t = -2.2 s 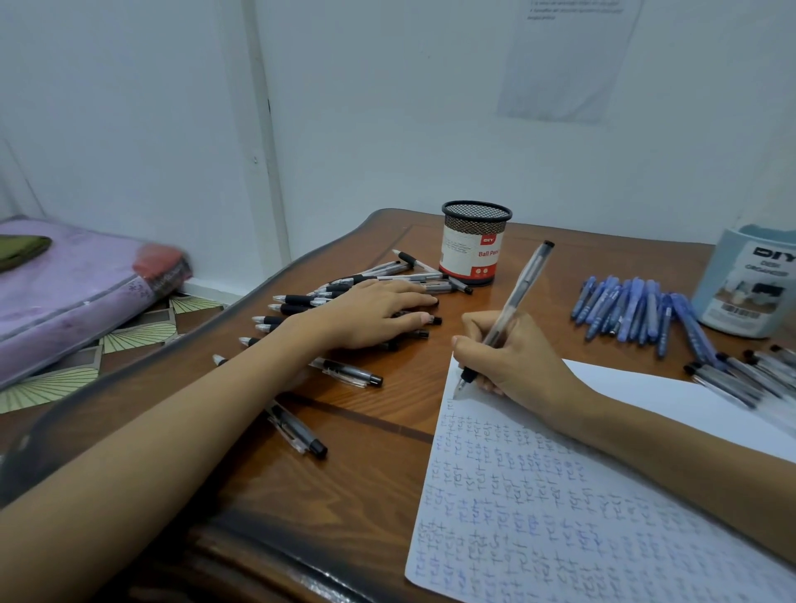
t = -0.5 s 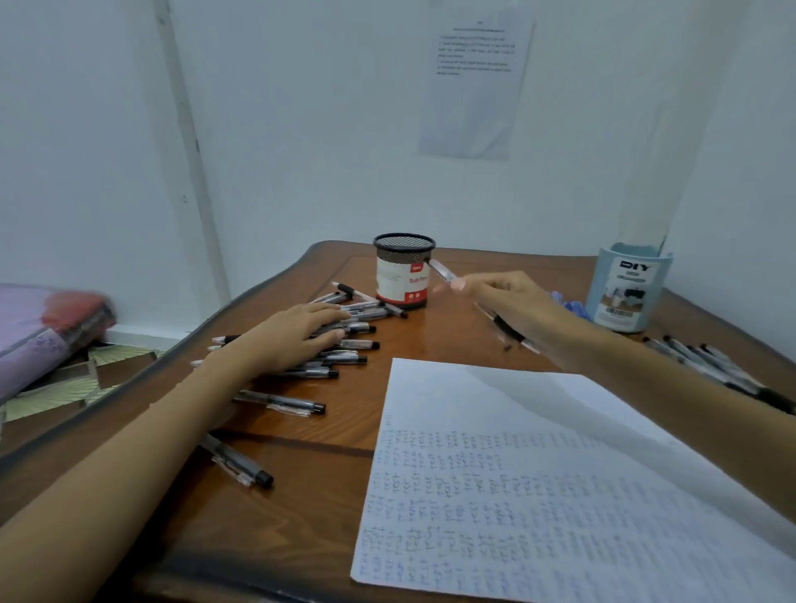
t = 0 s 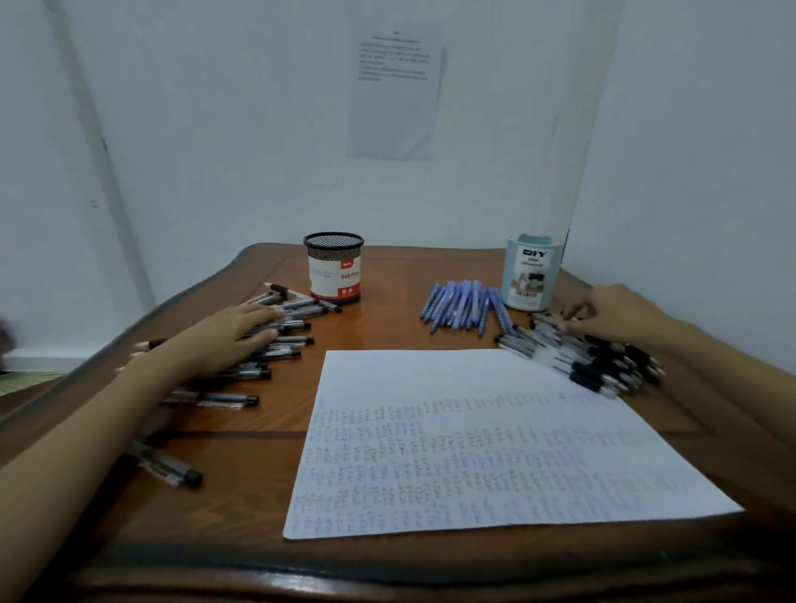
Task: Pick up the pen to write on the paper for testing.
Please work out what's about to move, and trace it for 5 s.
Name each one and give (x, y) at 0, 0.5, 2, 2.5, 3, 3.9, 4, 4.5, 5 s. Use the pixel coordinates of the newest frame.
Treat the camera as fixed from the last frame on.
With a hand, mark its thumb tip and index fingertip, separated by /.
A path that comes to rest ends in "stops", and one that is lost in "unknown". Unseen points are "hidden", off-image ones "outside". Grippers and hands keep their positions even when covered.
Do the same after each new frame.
clear pen with black grip: hidden hidden (390, 352) (372, 333) stops
left hand: (278, 331)/(289, 311) (238, 311)/(243, 289) (292, 335)/(302, 319) stops
right hand: (557, 325)/(563, 318) (396, 301)/(396, 301) (370, 319)/(355, 304) (350, 329)/(363, 316) (307, 368)/(339, 375) (320, 359)/(350, 370) stops

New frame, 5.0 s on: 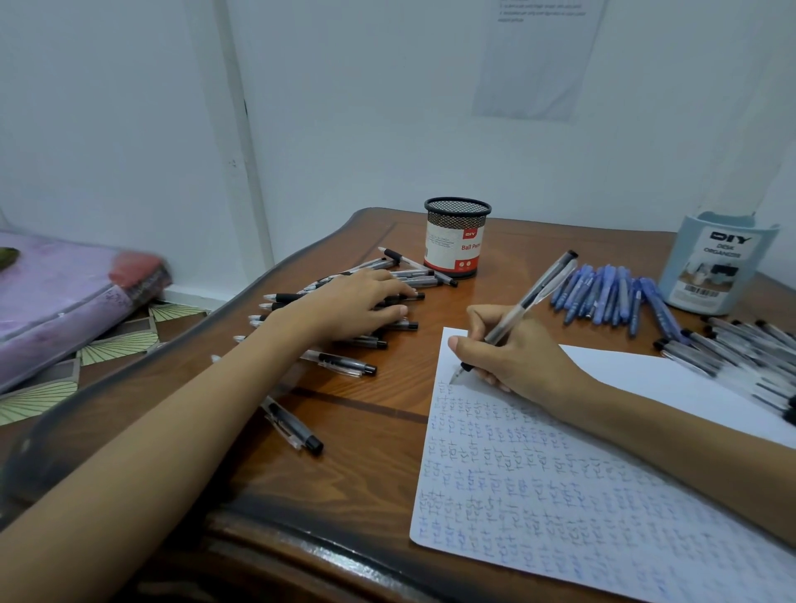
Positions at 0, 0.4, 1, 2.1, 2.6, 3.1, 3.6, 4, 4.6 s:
clear pen with black grip: (515, 316) (525, 313) (513, 325) (778, 347) hidden hidden hidden hidden hidden
clear pen with black grip: hidden hidden hidden hidden hidden (386, 294) (549, 275) (520, 335) (525, 311)
left hand: (409, 306)/(420, 287) (409, 305)/(421, 288) (408, 305)/(422, 288) (408, 306)/(422, 290) (366, 279)/(372, 260) (368, 277)/(371, 258) (420, 301)/(429, 280) (447, 333)/(457, 312) (442, 333)/(453, 313)
right hand: (445, 334)/(478, 354) (464, 290)/(465, 324) (486, 273)/(455, 269) (718, 317)/(723, 296) (472, 268)/(463, 256) (405, 289)/(406, 279) (552, 227)/(546, 241) (504, 308)/(499, 270) (503, 295)/(503, 284)

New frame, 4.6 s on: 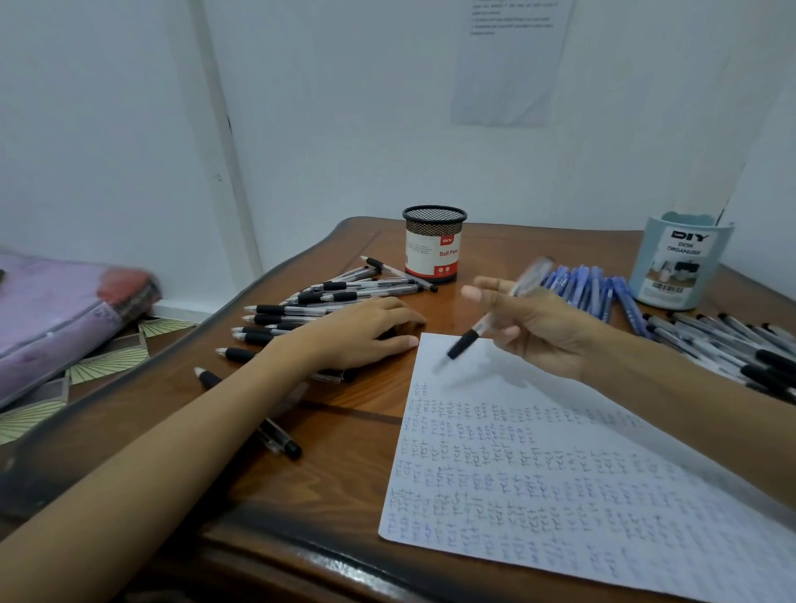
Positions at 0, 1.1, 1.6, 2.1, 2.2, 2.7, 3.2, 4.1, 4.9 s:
clear pen with black grip: (493, 315) (488, 328) (489, 327) (491, 324) (491, 325) (494, 322) (485, 338) (676, 310) hidden
left hand: (420, 338)/(432, 318) (415, 336)/(429, 316) (415, 336)/(429, 316) (416, 336)/(429, 316) (415, 335)/(428, 315) (416, 335)/(428, 315) (393, 304)/(406, 290) (400, 314)/(416, 300) (343, 285)/(352, 266)
right hand: (471, 300)/(472, 289) (418, 346)/(457, 363) (421, 343)/(458, 362) (425, 338)/(462, 358) (420, 338)/(459, 359) (413, 332)/(457, 354) (459, 285)/(438, 292) (635, 303)/(658, 315) (439, 276)/(427, 264)

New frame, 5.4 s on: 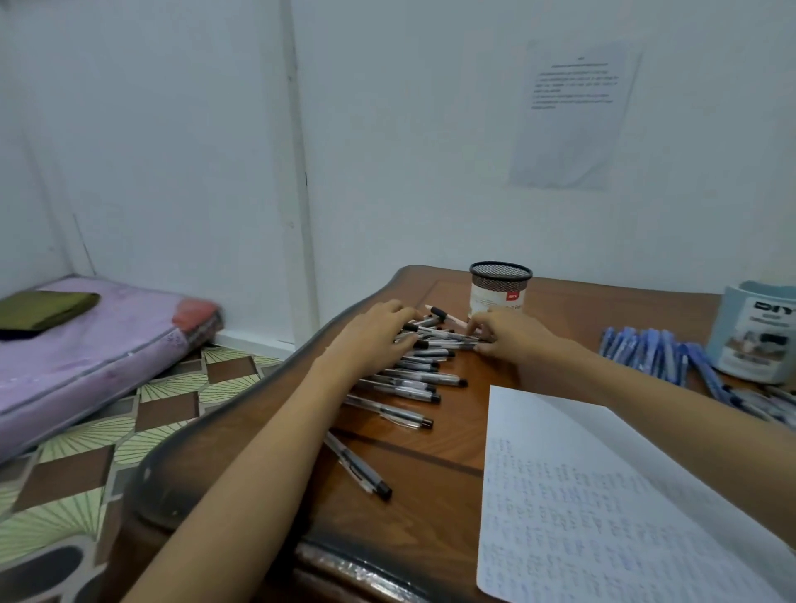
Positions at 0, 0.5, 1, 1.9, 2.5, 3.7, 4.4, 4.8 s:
clear pen with black grip: (450, 336) (499, 375) (491, 380) (628, 396) (630, 335) (569, 388) stops
left hand: (421, 330)/(424, 309) (449, 346)/(457, 324) (463, 358)/(478, 345) (479, 368)/(498, 353) (478, 371)/(491, 362) (478, 376)/(491, 370) stops
right hand: (472, 343)/(464, 330) (546, 334)/(546, 339) (518, 407)/(488, 399) (556, 417)/(583, 431) (627, 265)/(587, 331) (512, 399)/(546, 423) stops

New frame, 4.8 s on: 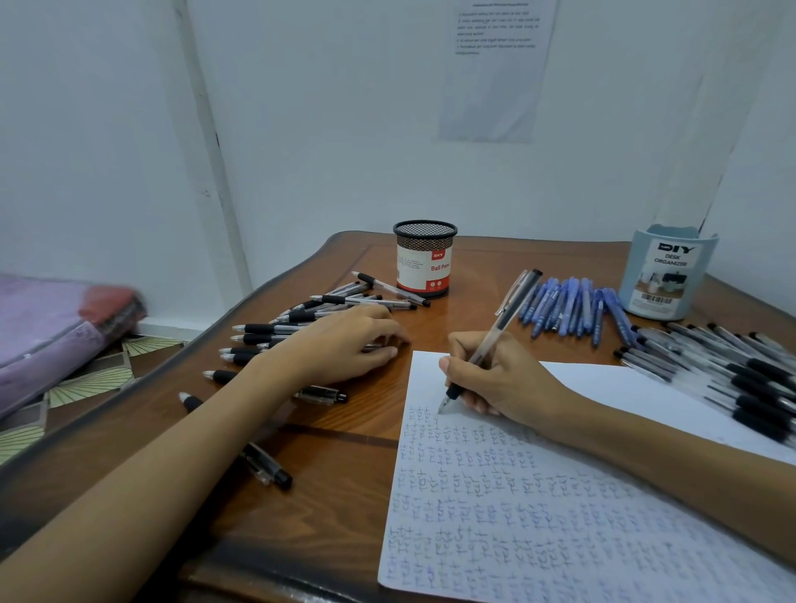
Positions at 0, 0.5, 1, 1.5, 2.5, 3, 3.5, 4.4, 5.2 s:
clear pen with black grip: (490, 341) (490, 340) (504, 321) (491, 334) (744, 355) hidden hidden hidden hidden
clear pen with black grip: (391, 288) (391, 288) (391, 288) (391, 288) (391, 288) (391, 288) (398, 292) (523, 323) (504, 370)
left hand: (401, 346)/(415, 336) (401, 346)/(415, 335) (398, 341)/(414, 336) (398, 341)/(412, 335) (470, 393)/(488, 363) (374, 311)/(384, 285) (369, 313)/(377, 296) (415, 352)/(428, 346) (426, 360)/(438, 336)
right hand: (433, 356)/(464, 378) (433, 356)/(463, 379) (475, 301)/(476, 315) (465, 323)/(440, 303) (704, 341)/(707, 329) (466, 296)/(457, 289) (411, 289)/(414, 288) (530, 259)/(512, 277) (478, 318)/(470, 316)

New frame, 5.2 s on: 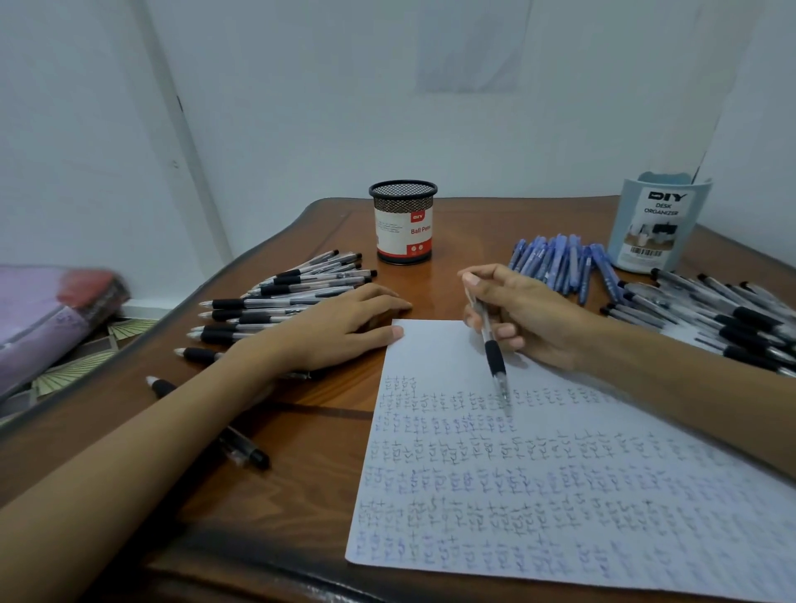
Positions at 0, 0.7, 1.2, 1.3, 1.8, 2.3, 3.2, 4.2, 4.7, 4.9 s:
clear pen with black grip: (486, 333) (513, 288) (516, 304) (514, 297) (501, 247) (459, 298) (476, 299) (476, 295) (483, 296) (477, 312)
left hand: (405, 328)/(419, 301) (400, 323)/(413, 302) (399, 322)/(414, 301) (399, 322)/(414, 301) (398, 322)/(413, 301) (398, 323)/(412, 302) (399, 322)/(413, 301) (399, 321)/(413, 300) (392, 320)/(409, 304) (389, 320)/(407, 303)
right hand: (458, 280)/(451, 278) (456, 299)/(477, 302) (521, 285)/(477, 282) unknown

